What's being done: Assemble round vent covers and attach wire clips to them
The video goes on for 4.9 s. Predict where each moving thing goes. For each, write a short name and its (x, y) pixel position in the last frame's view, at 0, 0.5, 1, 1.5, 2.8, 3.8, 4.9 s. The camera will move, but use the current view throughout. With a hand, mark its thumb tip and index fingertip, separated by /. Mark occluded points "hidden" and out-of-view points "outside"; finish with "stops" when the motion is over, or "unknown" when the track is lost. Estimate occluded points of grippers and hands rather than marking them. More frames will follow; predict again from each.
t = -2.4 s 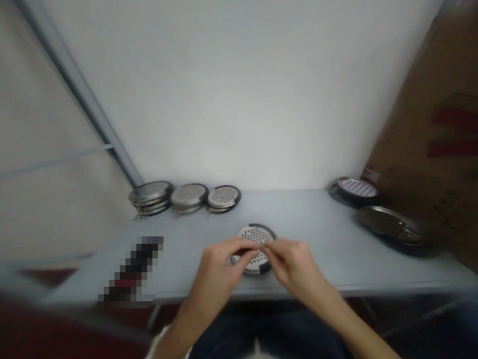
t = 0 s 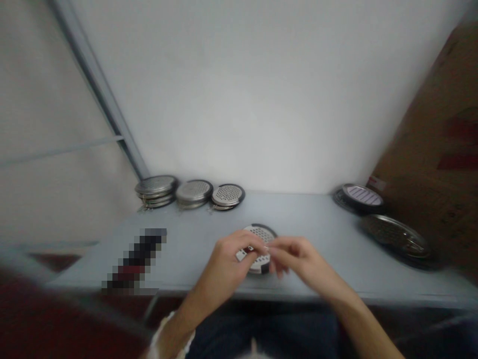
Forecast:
assembled round vent cover with black back: (257, 249) (259, 248) (264, 244) (260, 228) (263, 232) stops
small wire clip: (267, 248) (282, 236) hidden hidden (261, 241) (261, 246) (266, 243)
left hand: (262, 249)/(268, 256) (263, 286)/(263, 239) (267, 265)/(267, 238) (244, 222)/(244, 214) (260, 238)/(263, 236) (257, 246)/(262, 249) (258, 244)/(266, 244)
right hand: (266, 249)/(264, 264) (283, 227)/(279, 234) (288, 220)/(285, 229) (288, 218)/(283, 224) (264, 242)/(259, 246) (268, 246)/(262, 251) (270, 247)/(264, 245)

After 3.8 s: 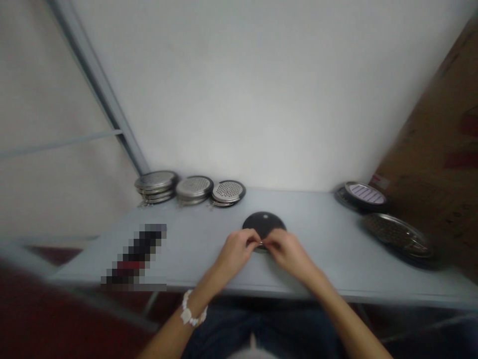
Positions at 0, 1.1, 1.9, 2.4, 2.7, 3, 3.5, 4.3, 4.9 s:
left hand: (257, 243)/(262, 247) (258, 241)/(266, 241) (261, 239)/(270, 233) (269, 262)/(274, 233) (271, 259)/(270, 231) (269, 250)/(272, 230) (268, 248)/(273, 233) (271, 249)/(273, 232) (269, 242)/(273, 232)
right hand: (268, 244)/(262, 248) (271, 244)/(264, 242) (273, 241)/(267, 235) (275, 247)/(265, 245) (274, 249)/(270, 251) (276, 250)/(268, 250) (276, 252)/(269, 256) (277, 253)/(273, 257) (276, 250)/(269, 249)

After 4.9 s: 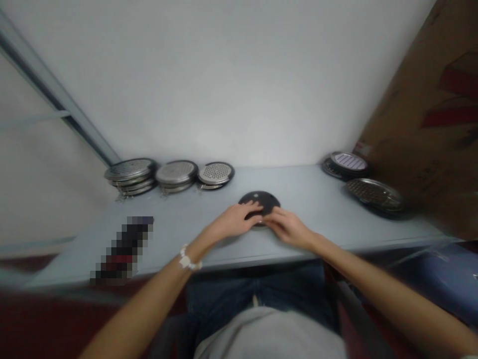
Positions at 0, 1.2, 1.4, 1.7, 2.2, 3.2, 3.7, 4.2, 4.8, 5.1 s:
assembled round vent cover with black back: (258, 207) (260, 206) (260, 206) (259, 207) (258, 208) hidden (171, 168) stops
flat perforated metal disc: (375, 193) (375, 193) (375, 193) (375, 193) (375, 193) (375, 193) (375, 193) (370, 191) (313, 201) (249, 226)
rimmed perforated silver lid: (375, 195) (375, 195) (375, 195) (375, 195) (375, 195) (375, 195) (375, 195) (370, 192) (314, 202) (252, 226)
round pale gold metal tray: hidden hidden hidden hidden hidden hidden hidden hidden (319, 206) (261, 226)
round black plastic base: (386, 205) (386, 205) (386, 205) (386, 205) (386, 205) (386, 205) (386, 205) (380, 204) (331, 212) (274, 226)
left hand: (261, 217)/(264, 208) (263, 222)/(265, 208) (263, 222)/(266, 209) (266, 221)/(264, 208) (265, 227)/(266, 208) unknown
right hand: (269, 223)/(261, 223) (270, 223)/(263, 228) (271, 223)/(266, 229) (273, 224)/(267, 228) (270, 219)/(262, 221) (276, 218)/(271, 215) (286, 216)/(279, 209) (374, 210)/(389, 204) (332, 227)/(338, 219) (283, 248)/(284, 235)

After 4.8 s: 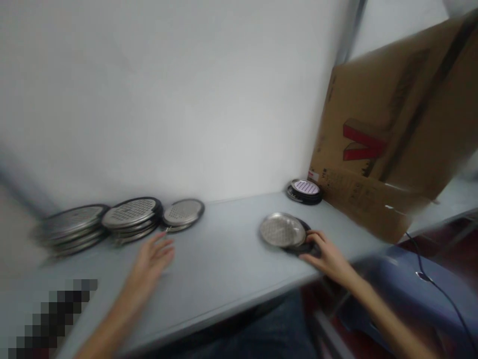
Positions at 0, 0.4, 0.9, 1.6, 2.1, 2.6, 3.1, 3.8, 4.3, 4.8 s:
flat perforated metal disc: (281, 230) (220, 271) (216, 272) (184, 271) (181, 274) (180, 271) (181, 267) (181, 274) (197, 273) (230, 273)
rimmed perforated silver lid: (282, 231) (223, 269) (218, 270) (188, 269) (184, 272) stops
round pale gold metal tray: (288, 234) (233, 267) (234, 267) (249, 258) (239, 265) (232, 271) stops
round black plastic base: (297, 238) (245, 266) (243, 267) (264, 256) (272, 242) (275, 232) stops
small wire clip: hidden (242, 259) (237, 259) (206, 257) (203, 259) stops
left hand: (175, 248)/(165, 234) (208, 256)/(206, 247) (209, 255)/(207, 245) (186, 261)/(186, 253) (221, 288)/(226, 290) (188, 279)/(186, 264) (180, 277)/(175, 266) (178, 301)/(176, 257) (193, 303)/(198, 257) (231, 299)/(229, 260)
right hand: (302, 254)/(305, 244) (257, 289)/(257, 272) (255, 291)/(255, 273) (269, 284)/(271, 263) (282, 259)/(283, 246) (253, 276)/(250, 259) (245, 300)/(249, 262) (247, 298)/(252, 266) (247, 298)/(251, 266) (248, 299)/(247, 259)

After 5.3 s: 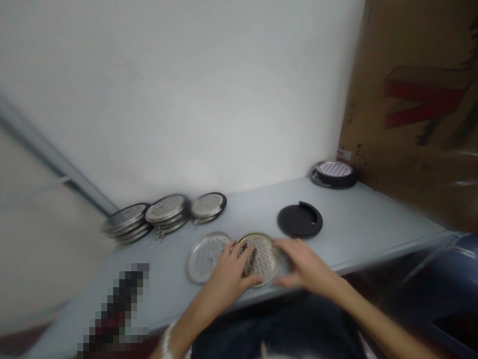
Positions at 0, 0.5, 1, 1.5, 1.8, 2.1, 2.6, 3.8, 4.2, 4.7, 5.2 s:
small wire clip: (227, 248) (227, 248) hidden hidden hidden (228, 252) (226, 251) (217, 230) (224, 240) (224, 239) hidden
left hand: (259, 276)/(256, 246) (216, 253)/(221, 248) (240, 254)/(246, 251) (225, 253)/(231, 252) (223, 253)/(230, 252) (223, 255)/(231, 255) (227, 259)/(229, 256) (214, 228)/(218, 229) (226, 242)/(223, 242) (224, 238)/(220, 243) (184, 247)/(180, 252)
right hand: (275, 285)/(271, 248) (276, 280)/(272, 249) (275, 279)/(272, 252) (274, 281)/(273, 254) stops

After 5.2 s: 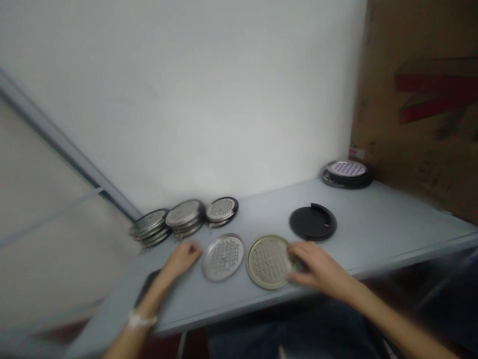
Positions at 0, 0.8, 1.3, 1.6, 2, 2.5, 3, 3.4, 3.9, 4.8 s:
rimmed perforated silver lid: (223, 257) (215, 241) (269, 253) (271, 259) (271, 260) (274, 260) (278, 260) (282, 260) (283, 258) (291, 228)
round black plastic base: (313, 222) (313, 222) (313, 222) (313, 222) (313, 222) (313, 222) (312, 236) (297, 256) (288, 257) (294, 227)
left hand: (200, 249)/(197, 253) (203, 241)/(203, 245) (251, 239)/(249, 252) (248, 248)/(249, 250) (258, 252)/(257, 247) (280, 294)/(272, 249) (287, 299)/(272, 250) (295, 306)/(276, 251) (300, 296)/(282, 248) (205, 259)/(207, 259)
right hand: (287, 279)/(287, 259) (290, 286)/(283, 251) (291, 285)/(282, 242) (292, 285)/(283, 246) (290, 287)/(284, 252) (306, 234)/(305, 220) (319, 221)/(316, 211) (295, 237)/(294, 234) (286, 247)/(286, 231) (298, 248)/(289, 237)

